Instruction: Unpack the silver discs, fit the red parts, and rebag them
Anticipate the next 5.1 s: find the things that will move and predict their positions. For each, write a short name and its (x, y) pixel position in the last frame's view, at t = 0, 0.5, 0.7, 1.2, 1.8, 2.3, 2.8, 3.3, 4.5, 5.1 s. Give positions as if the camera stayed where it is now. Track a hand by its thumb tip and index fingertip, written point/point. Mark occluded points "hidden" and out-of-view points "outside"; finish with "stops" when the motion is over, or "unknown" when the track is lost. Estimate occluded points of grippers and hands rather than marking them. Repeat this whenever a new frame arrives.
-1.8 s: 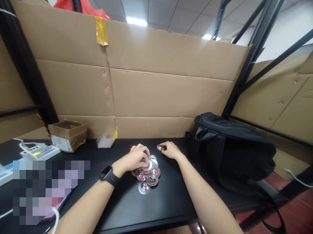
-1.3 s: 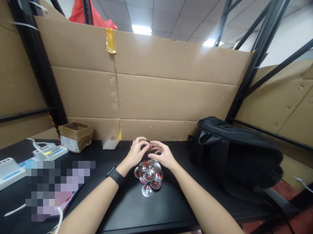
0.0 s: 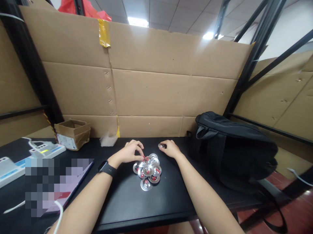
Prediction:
silver disc: hidden (145, 160) (147, 155) (149, 144) (149, 142) (163, 142) (161, 146) hidden hidden hidden
silver disc: hidden hidden hidden hidden hidden (148, 160) (148, 160) (148, 162) (149, 145) (161, 141)
small red part: hidden (148, 157) (148, 152) (152, 143) (149, 142) (137, 146) hidden hidden hidden hidden
small red part: hidden hidden hidden hidden hidden hidden hidden (147, 160) (151, 143) (135, 143)
left hand: (144, 159)/(144, 158) (147, 158)/(147, 158) (148, 153)/(148, 152) (142, 139)/(143, 140) (148, 144)/(148, 144) (134, 144)/(134, 146) (144, 153)/(145, 151) (147, 159)/(147, 159) (151, 147)/(151, 146) (132, 143)/(132, 144)
right hand: (160, 148)/(160, 145) (151, 154)/(150, 147) (145, 161)/(145, 151) (146, 150)/(147, 145) (147, 146)/(147, 144) (161, 144)/(163, 142) (159, 148)/(162, 145) (157, 147)/(156, 142) (148, 149)/(150, 144) (160, 143)/(162, 140)

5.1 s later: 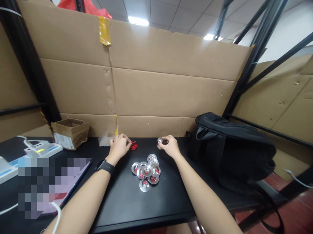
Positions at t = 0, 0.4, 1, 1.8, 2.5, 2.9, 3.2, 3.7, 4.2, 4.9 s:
silver disc: (147, 170) (147, 170) (148, 170) (145, 147) (147, 145) (153, 142) (163, 143) (160, 146) hidden hidden
silver disc: hidden hidden hidden (154, 169) (154, 169) (154, 169) (154, 169) (154, 169) (155, 169) (151, 152)
small red part: hidden hidden hidden (148, 147) (149, 144) (142, 142) (134, 145) hidden hidden hidden
small red part: hidden hidden hidden hidden hidden hidden hidden (159, 171) (160, 171) (153, 150)
left hand: (131, 143)/(131, 144) (134, 144)/(133, 146) (147, 175)/(149, 172) (144, 145)/(145, 146) (145, 143)/(146, 144) (138, 139)/(138, 141) (131, 142)/(131, 144) (143, 150)/(143, 151) (160, 172)/(161, 173) (151, 150)/(151, 149)
right hand: (159, 144)/(161, 140) (160, 148)/(161, 144) (160, 145)/(162, 142) (154, 149)/(150, 140) (145, 151)/(145, 140) (151, 148)/(150, 138) (161, 146)/(161, 140) (159, 149)/(160, 145) (160, 146)/(160, 142) (149, 161)/(148, 152)

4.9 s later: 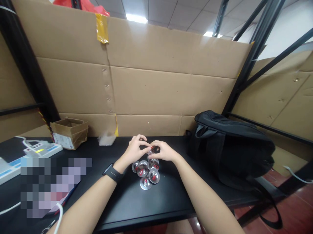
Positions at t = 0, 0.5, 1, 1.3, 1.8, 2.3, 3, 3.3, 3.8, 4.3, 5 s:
silver disc: (151, 151) (150, 144) (148, 143) (150, 140) (160, 142) (160, 145) hidden hidden hidden hidden hidden
silver disc: (136, 167) (136, 167) (136, 167) (136, 167) (136, 167) (136, 167) (135, 163) (144, 147) (148, 144) (152, 144) (160, 144)
small red part: (153, 148) (154, 144) (151, 144) (145, 141) (135, 146) hidden hidden hidden hidden hidden hidden
small red part: hidden hidden hidden hidden hidden hidden (136, 162) (143, 150) (149, 144) (145, 144) hidden
left hand: (150, 148)/(151, 148) (145, 140)/(146, 142) (148, 144)/(149, 143) (143, 141)/(143, 140) (133, 143)/(132, 145) (149, 159)/(148, 159) (138, 160)/(135, 159) (142, 146)/(143, 147) (147, 144)/(146, 147) (143, 144)/(143, 145) (144, 158)/(143, 155)
right hand: (149, 159)/(148, 150) (150, 152)/(150, 142) (148, 151)/(148, 138) (150, 147)/(151, 136) (160, 146)/(162, 141) (160, 148)/(162, 142) (158, 144)/(158, 140) (148, 154)/(145, 142) (148, 151)/(149, 138) (149, 151)/(148, 141) (159, 145)/(159, 142)

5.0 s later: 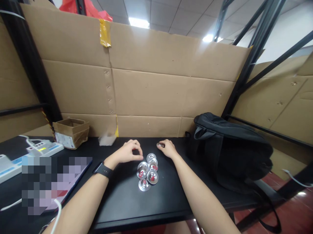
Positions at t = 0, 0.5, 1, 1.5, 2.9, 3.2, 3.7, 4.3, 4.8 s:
silver disc: (143, 169) (141, 167) (140, 168) (141, 167) (153, 145) (163, 139) (161, 145) hidden hidden
silver disc: hidden hidden hidden hidden (143, 168) (143, 168) (143, 168) (144, 162) (151, 145)
small red part: hidden hidden hidden (142, 163) (148, 144) (134, 142) hidden hidden hidden
small red part: hidden hidden hidden hidden (144, 169) (144, 169) (144, 169) (144, 162) (150, 144)
left hand: (144, 159)/(142, 156) (140, 178)/(144, 172) (142, 182)/(147, 175) (144, 165)/(145, 163) (144, 141)/(145, 142) (131, 141)/(131, 143) (140, 148)/(139, 147) (147, 160)/(147, 160) (149, 143)/(149, 144)
right hand: (159, 146)/(159, 143) (158, 147)/(159, 142) (158, 144)/(158, 140) (152, 149)/(149, 147) (150, 149)/(151, 141) (161, 143)/(162, 137) (160, 148)/(159, 144) (157, 147)/(157, 141) (145, 151)/(146, 139)

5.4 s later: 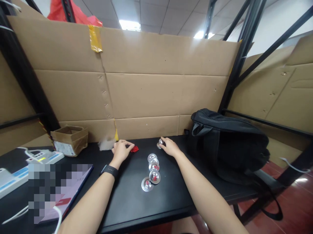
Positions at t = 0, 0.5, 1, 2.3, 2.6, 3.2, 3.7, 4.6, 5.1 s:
silver disc: (154, 167) (154, 167) hidden (150, 147) (156, 141) (160, 144) hidden hidden hidden
silver disc: hidden hidden hidden (153, 163) (153, 163) (153, 163) (154, 162) (151, 145) (152, 141)
small red part: hidden (155, 166) hidden (152, 148) (139, 140) (135, 147) hidden hidden hidden
small red part: hidden hidden hidden (154, 164) (154, 164) (154, 164) (151, 158) (146, 146) (139, 141)
left hand: (133, 144)/(132, 146) (132, 144)/(132, 143) (135, 144)/(136, 142) (145, 148)/(148, 147) (136, 143)/(136, 143) (138, 150)/(139, 148) (155, 164)/(156, 165) (146, 143)/(147, 144) (136, 138)/(137, 139)

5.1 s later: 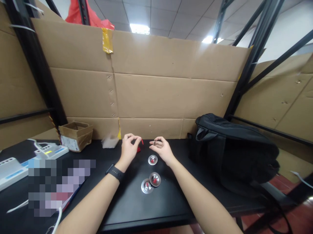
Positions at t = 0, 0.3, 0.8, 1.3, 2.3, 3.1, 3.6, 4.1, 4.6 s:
silver disc: (155, 142) (163, 143) (162, 147) hidden hidden hidden hidden hidden hidden
silver disc: (153, 160) (153, 160) (153, 160) (152, 159) (157, 146) (162, 147) (162, 147) (162, 147) hidden
silver disc: (155, 179) (155, 179) (155, 179) (155, 179) (155, 179) (155, 179) (156, 179) (153, 172) (151, 152)
small red part: (142, 142) (134, 144) (137, 148) hidden hidden hidden hidden hidden hidden
small red part: (153, 161) (153, 161) (153, 161) (152, 160) (149, 144) (138, 149) hidden hidden hidden
small red part: (155, 181) (155, 181) (155, 181) (155, 181) (155, 181) (155, 181) (156, 180) (153, 165) (151, 153)
left hand: (139, 138)/(140, 139) (131, 140)/(130, 142) (136, 144)/(133, 147) (148, 157)/(148, 156) (145, 144)/(145, 144) (139, 149)/(138, 148) (159, 180)/(160, 179) (156, 173)/(155, 173) (151, 150)/(151, 151)
right hand: (151, 146)/(155, 140) (161, 146)/(162, 140) (161, 149)/(161, 144) (154, 166)/(149, 153) (154, 151)/(153, 142) (161, 149)/(161, 146) (162, 147)/(162, 146) (162, 147)/(162, 144) (156, 153)/(153, 145)

